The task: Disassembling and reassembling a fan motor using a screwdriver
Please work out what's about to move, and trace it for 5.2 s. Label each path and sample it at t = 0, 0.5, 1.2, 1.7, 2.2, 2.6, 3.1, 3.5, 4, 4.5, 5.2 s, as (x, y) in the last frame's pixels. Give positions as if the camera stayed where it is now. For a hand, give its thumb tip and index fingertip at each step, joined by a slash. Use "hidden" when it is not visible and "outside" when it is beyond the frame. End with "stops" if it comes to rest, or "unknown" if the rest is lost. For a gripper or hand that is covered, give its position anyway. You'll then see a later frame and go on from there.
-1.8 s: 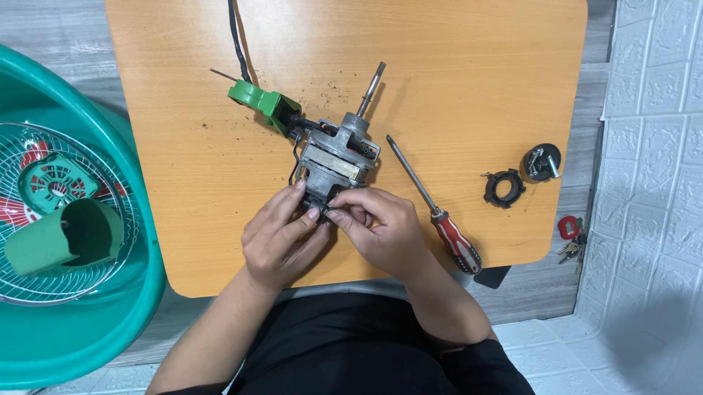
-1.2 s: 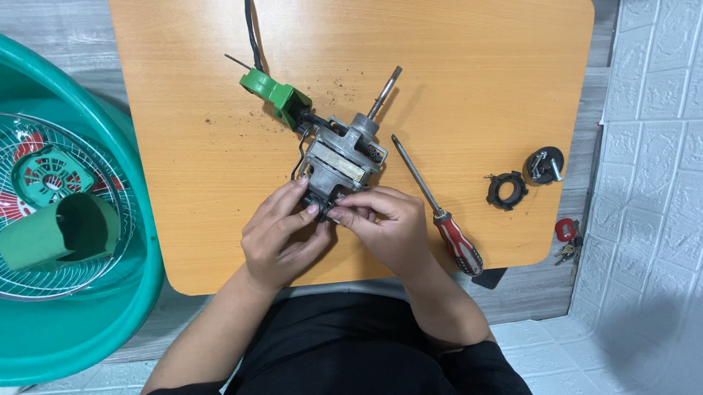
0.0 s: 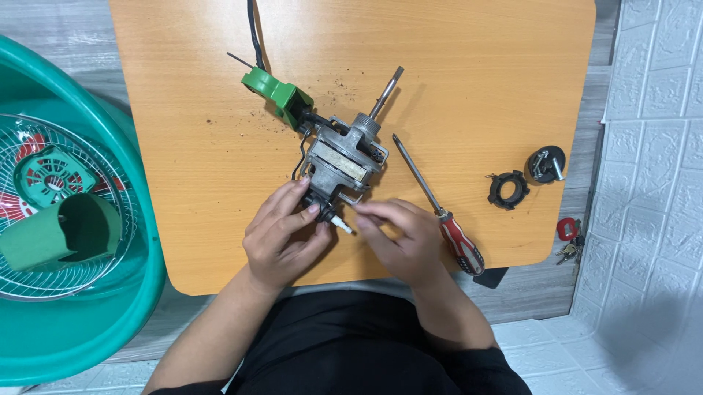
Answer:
screwdriver with flag-pattern handle: (444, 216) (446, 215) (463, 280) (432, 275) (430, 272) (429, 271) (431, 270) (433, 261) (432, 268) (436, 270) (445, 263)
right hand: (355, 216)/(355, 209) (447, 257)/(478, 226) (498, 317)/(516, 310) (461, 310)/(480, 304) (460, 309)/(478, 303) (460, 307)/(477, 301) (461, 305)/(477, 299) (470, 293)/(484, 281) (462, 313)/(514, 311) (468, 314)/(521, 320) (498, 318)/(541, 308)

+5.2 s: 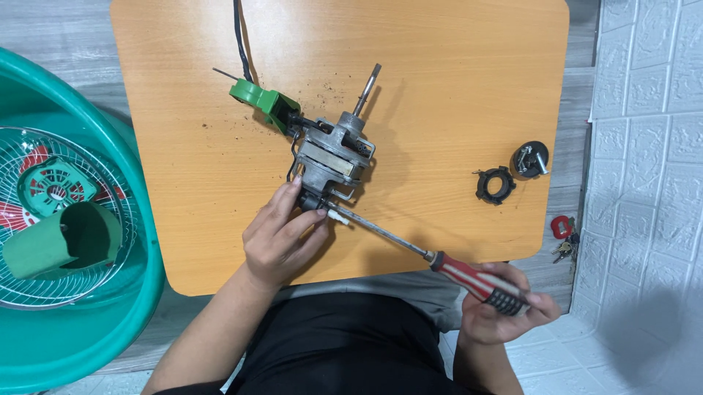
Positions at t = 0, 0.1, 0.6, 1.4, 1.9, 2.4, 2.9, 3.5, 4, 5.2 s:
screwdriver with flag-pattern handle: (434, 259) (434, 256) (434, 253) (431, 258) (430, 259) (429, 260) (431, 261) (432, 233) (431, 233) (431, 239)
right hand: (487, 311)/(528, 299) (496, 309)/(522, 284) (481, 302)/(526, 277) (472, 298)/(517, 286) (476, 318)/(515, 289) (470, 312)/(524, 295) (481, 311)/(520, 299) (487, 266)/(518, 249) (491, 273)/(524, 253) (492, 277)/(513, 256)

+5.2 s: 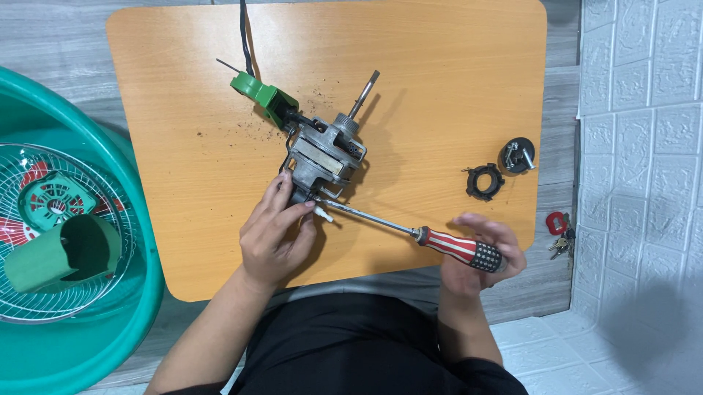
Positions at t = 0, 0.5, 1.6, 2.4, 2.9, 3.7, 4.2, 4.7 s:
left hand: (307, 207)/(313, 204) (310, 210)/(295, 200) (311, 210)/(307, 204) (313, 209)/(309, 203) (313, 211)/(310, 204) (313, 210)/(309, 202) (314, 210)/(312, 205) (319, 215)/(310, 211)
right hand: (480, 268)/(500, 246) (473, 262)/(509, 247) (485, 272)/(505, 242) (477, 273)/(495, 245) (485, 264)/(495, 233) (474, 275)/(505, 256) (476, 267)/(486, 240) (484, 287)/(506, 259)

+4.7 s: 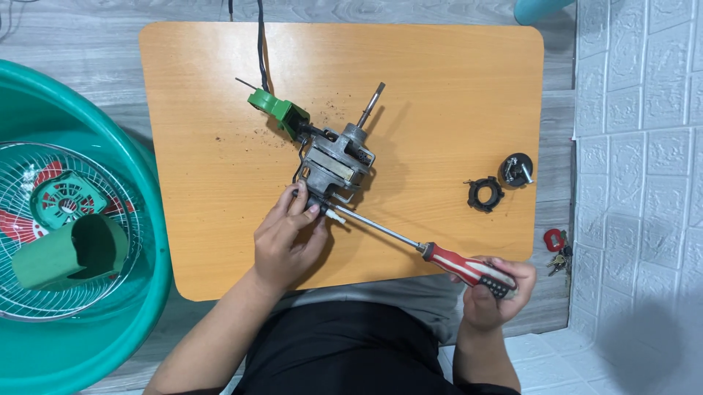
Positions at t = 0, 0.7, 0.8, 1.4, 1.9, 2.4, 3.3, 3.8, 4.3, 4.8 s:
screwdriver with flag-pattern handle: (424, 249) (443, 194) stops
left hand: (323, 220)/(314, 215) (331, 215)/(327, 208) (332, 215)/(325, 207) (335, 214)/(331, 209) (333, 212)/(331, 208) (336, 213)/(333, 207) (336, 215)/(332, 207) (332, 214)/(328, 206) (331, 211)/(330, 206) (337, 214)/(330, 206)
right hand: (481, 292)/(501, 266) (519, 188)/(541, 180) (518, 193)/(540, 182) (508, 201)/(562, 170) (517, 205)/(546, 189) (515, 197)/(535, 192) (518, 192)/(531, 186) (512, 195)/(531, 191) (509, 184)/(526, 184) (525, 182)/(530, 179)

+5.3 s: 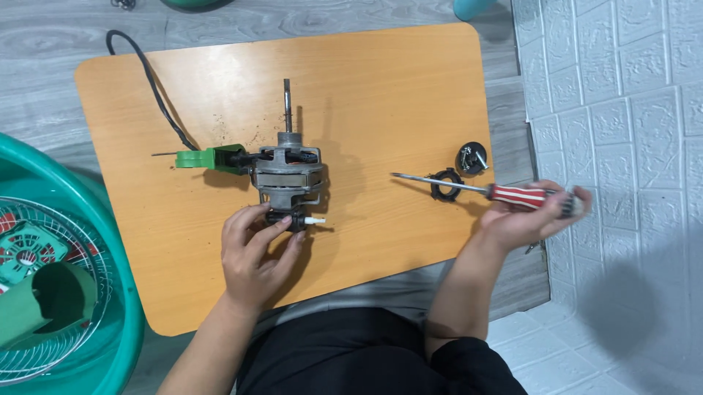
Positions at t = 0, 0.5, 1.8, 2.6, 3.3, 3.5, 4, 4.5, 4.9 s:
metal fan motor with green bracket: (287, 178) (288, 173) (313, 216) stops
screwdriver with flag-pattern handle: (489, 192) (518, 205) (542, 168) (534, 174) (535, 199) (524, 199) (482, 197) (483, 187) (484, 185)
small metal screw: hidden hidden (342, 191) (338, 209) (336, 207) (331, 190) hidden hidden hidden
left hand: (301, 233)/(287, 219) (293, 232)/(286, 215) (348, 231)/(325, 179) (349, 229)/(328, 210) (324, 214)/(339, 194) (317, 193)/(324, 174) (288, 173)/(296, 161) (296, 179)/(304, 163) (305, 187)/(309, 168)
right hand: (563, 192)/(584, 188) (599, 220)/(621, 215) outside outside outside outside (675, 293)/outside (694, 264)/outside outside

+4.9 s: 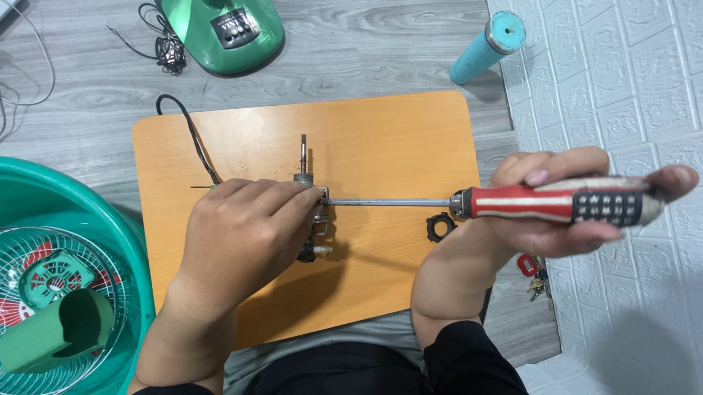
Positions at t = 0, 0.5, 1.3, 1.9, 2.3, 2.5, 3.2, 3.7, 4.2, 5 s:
metal fan motor with green bracket: (316, 217) (316, 217) (316, 217) (316, 217) (282, 215) (281, 209) (280, 209) (273, 205) stops
screwdriver with flag-pattern handle: (459, 203) (482, 194) (500, 197) (539, 204) (509, 240) (485, 258) (420, 246) (406, 240) stops
small metal screw: hidden (319, 205) (326, 213) (352, 219) (350, 253) (357, 278) (324, 261) (317, 252) stops
left hand: (310, 204)/(314, 188) (313, 205)/(315, 190) (314, 209)/(309, 193) (323, 263)/(279, 226) (318, 244)/(281, 222) (315, 247)/(285, 221) (313, 250)/(299, 225) (308, 250)/(293, 225) (305, 257)/(295, 227) (308, 253)/(298, 232)
right hand: (640, 257)/(645, 188) (642, 230)/(631, 161) (663, 225)/(618, 158) (665, 227)/(632, 169) (620, 262)/(596, 215) (578, 261)/(588, 227) (492, 238)/(486, 219) (474, 234)/(469, 218) stops

